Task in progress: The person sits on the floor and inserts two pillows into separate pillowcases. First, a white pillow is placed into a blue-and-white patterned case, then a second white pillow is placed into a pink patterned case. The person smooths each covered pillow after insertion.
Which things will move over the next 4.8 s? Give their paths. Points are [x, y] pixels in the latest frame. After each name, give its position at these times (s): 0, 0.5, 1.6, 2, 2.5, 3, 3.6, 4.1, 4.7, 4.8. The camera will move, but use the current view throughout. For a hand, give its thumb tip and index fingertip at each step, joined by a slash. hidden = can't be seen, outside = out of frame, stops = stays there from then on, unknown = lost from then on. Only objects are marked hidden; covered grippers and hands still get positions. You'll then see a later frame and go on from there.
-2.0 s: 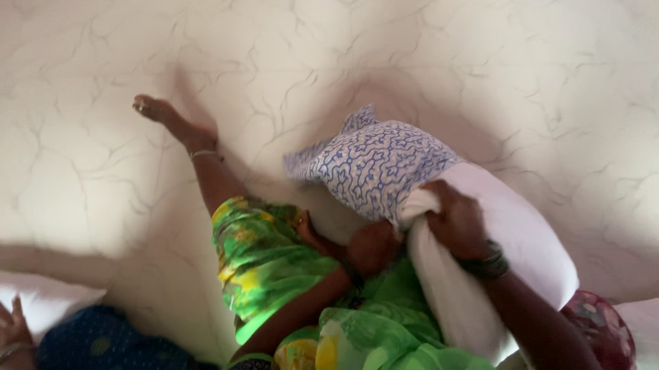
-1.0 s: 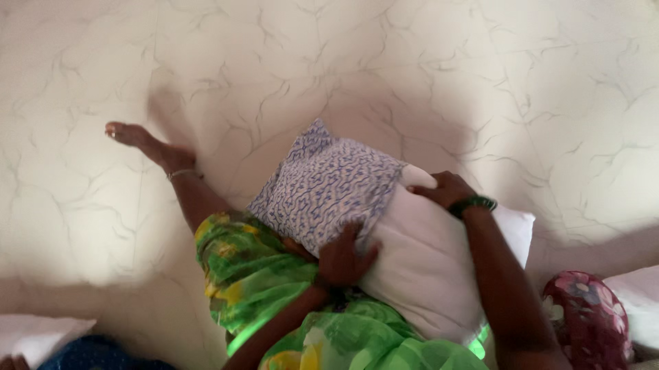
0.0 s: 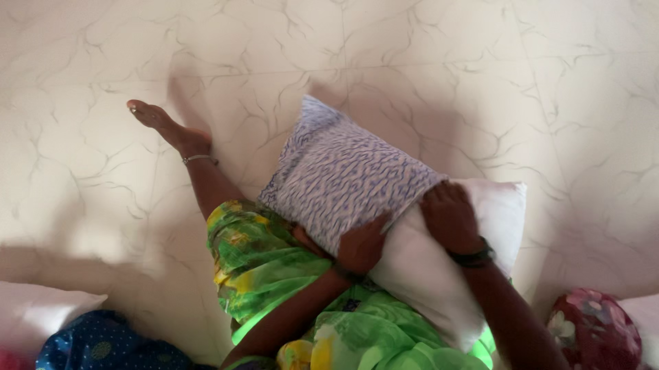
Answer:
white pillow: [432, 267] [465, 223] [427, 232] [386, 234] [350, 241] [336, 254] [315, 262] [367, 245] [430, 229] [429, 239]
blue-and-white patterned pillowcase: [348, 180] [351, 180] [338, 172] [332, 156] [319, 146] [322, 150] [346, 167] [364, 153] [373, 151] [366, 157]
left hand: [382, 232]/[387, 213] [375, 264]/[368, 258] [356, 268]/[349, 266] [321, 249]/[307, 250] [373, 164]/[372, 138] [369, 187]/[366, 185] [378, 227]/[382, 219] [313, 216]/[309, 211] [356, 219]/[344, 216] [362, 232]/[351, 227]
right hand: [424, 204]/[431, 183] [401, 289]/[392, 237] [342, 229]/[341, 222] [412, 206]/[417, 199] [371, 234]/[370, 222] [366, 252]/[363, 221] [385, 240]/[390, 240] [410, 226]/[423, 219] [388, 249]/[387, 224] [376, 257]/[377, 235]

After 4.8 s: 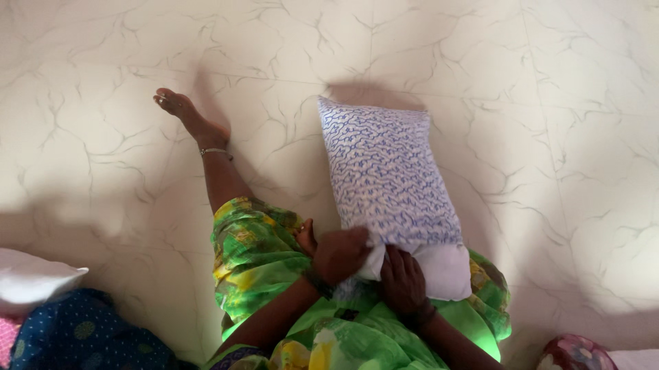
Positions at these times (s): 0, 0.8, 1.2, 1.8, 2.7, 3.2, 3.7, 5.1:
white pillow: [438, 267] [349, 256] [375, 264] [364, 279] [419, 267] [412, 269] [418, 275] hidden
blue-and-white patterned pillowcase: [386, 175] [347, 166] [347, 164] [353, 187] [416, 185] [405, 187] [403, 193] [342, 178]
left hand: [372, 249]/[361, 242] [293, 242]/[286, 245] [362, 273]/[366, 242] [349, 273]/[358, 249] [378, 267]/[370, 244] [358, 279]/[362, 264] [341, 257]/[341, 249] [274, 215]/[276, 220]
right hand: [380, 276]/[385, 254] [369, 248]/[374, 229] [376, 217]/[373, 199] [376, 258]/[378, 239] [478, 259]/[474, 244] [479, 248]/[487, 252] [380, 292]/[370, 276] [405, 260]/[398, 249]

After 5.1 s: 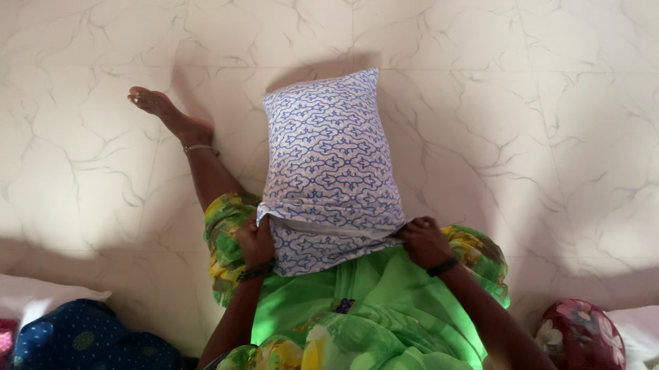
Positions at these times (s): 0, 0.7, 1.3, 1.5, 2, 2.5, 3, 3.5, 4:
blue-and-white patterned pillowcase: [329, 170] [340, 167] [335, 174] [335, 176] [348, 184] [349, 190] [359, 180] [344, 181] [351, 182]
left hand: [266, 215]/[268, 220] [335, 276]/[332, 253] [303, 258]/[290, 266] [292, 262]/[285, 253] [319, 270]/[316, 267] [334, 289]/[326, 291] [345, 207]/[338, 186] [352, 232]/[348, 204] [314, 178]/[301, 183]
right hand: [403, 244]/[394, 234] [354, 259]/[347, 234] [386, 274]/[376, 259] [403, 258]/[401, 249] [390, 254]/[395, 237] [422, 268]/[424, 264] [314, 208]/[320, 176] [346, 148]/[371, 124] [399, 164]/[413, 148]

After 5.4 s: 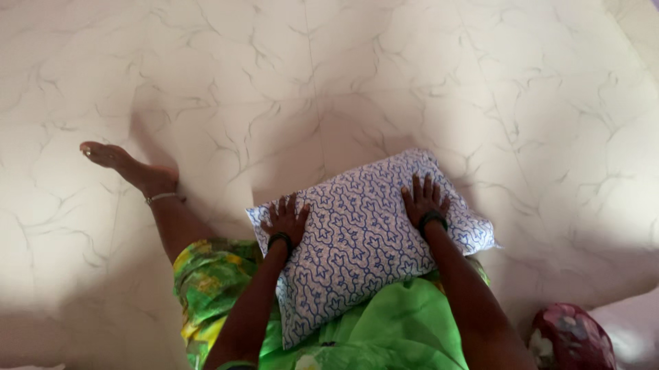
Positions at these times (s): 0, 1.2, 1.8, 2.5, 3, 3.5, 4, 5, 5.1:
blue-and-white patterned pillowcase: [360, 236] [365, 220] [355, 223] [357, 221] [356, 220] [337, 197] [340, 193] [339, 201] [342, 201]
left hand: [308, 208]/[293, 195] [293, 222]/[266, 210] [220, 228]/[221, 209] [303, 230]/[291, 204] [304, 230]/[286, 208] [299, 215]/[278, 194] [282, 198]/[260, 184] [317, 216]/[307, 193] [316, 215]/[306, 192]
right hand: [404, 194]/[418, 177] [430, 179]/[451, 189] [455, 218]/[460, 213] [296, 223]/[304, 191] [382, 240]/[411, 213] [367, 217]/[393, 190] [375, 226]/[390, 202] [370, 183]/[394, 162] [378, 194]/[405, 175]

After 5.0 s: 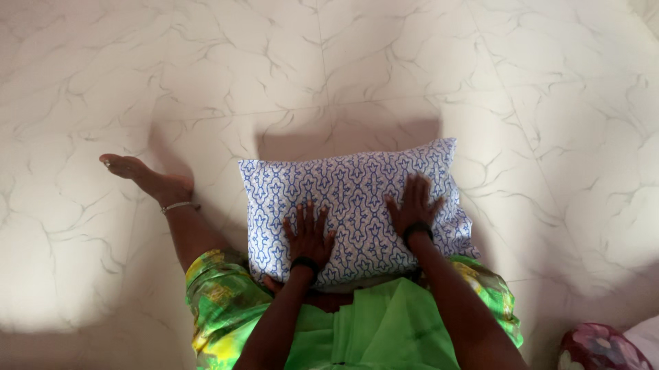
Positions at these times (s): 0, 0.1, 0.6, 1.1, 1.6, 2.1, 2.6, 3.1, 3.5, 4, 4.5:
blue-and-white patterned pillowcase: [355, 216] [358, 216] [355, 219] [351, 214] [367, 216] [352, 212] [346, 217] [347, 236] [353, 236] [350, 236] [335, 239]
left hand: [333, 232]/[322, 207] [332, 231]/[322, 207] [330, 224]/[322, 199] [281, 245]/[246, 232] [203, 208]/[214, 198] [268, 243]/[263, 233] [248, 241]/[239, 251] [292, 225]/[277, 204] [326, 243]/[317, 217] [327, 238]/[317, 214] [413, 227]/[390, 184]
right hand: [388, 198]/[413, 177] [396, 209]/[424, 190] [394, 208]/[419, 185] [435, 232]/[441, 213] [506, 168]/[509, 147] [436, 223]/[456, 210] [449, 221]/[458, 237] [407, 218]/[418, 205] [320, 224]/[331, 194] [420, 219]/[447, 209] [381, 259]/[383, 240]

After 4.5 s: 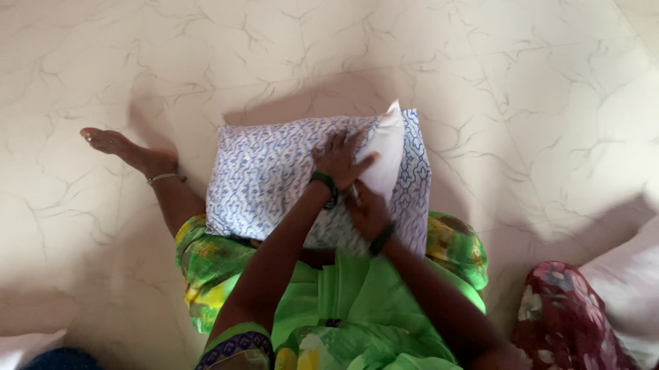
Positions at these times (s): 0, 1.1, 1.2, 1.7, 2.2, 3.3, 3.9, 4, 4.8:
white pillow: [383, 159] [358, 252] [360, 253] [384, 268] [377, 225] [374, 213] hidden hidden hidden
blue-and-white patterned pillowcase: [309, 183] [292, 206] [291, 205] [301, 192] [304, 192] [292, 180] [323, 171] [324, 171] [328, 190]
left hand: [375, 165]/[354, 132] [357, 208]/[367, 171] [359, 207]/[370, 175] [399, 210]/[398, 200] [370, 286]/[381, 269] [324, 211]/[329, 212] [221, 207]/[240, 208] [224, 205]/[241, 207] [219, 202]/[210, 200]
right hand: [350, 197]/[352, 182] [400, 191]/[402, 184] [420, 188]/[418, 180] [382, 201]/[376, 199] [397, 223]/[394, 213] [385, 253]/[377, 236] [386, 180]/[404, 182] [388, 185]/[405, 180] [427, 170]/[439, 171]

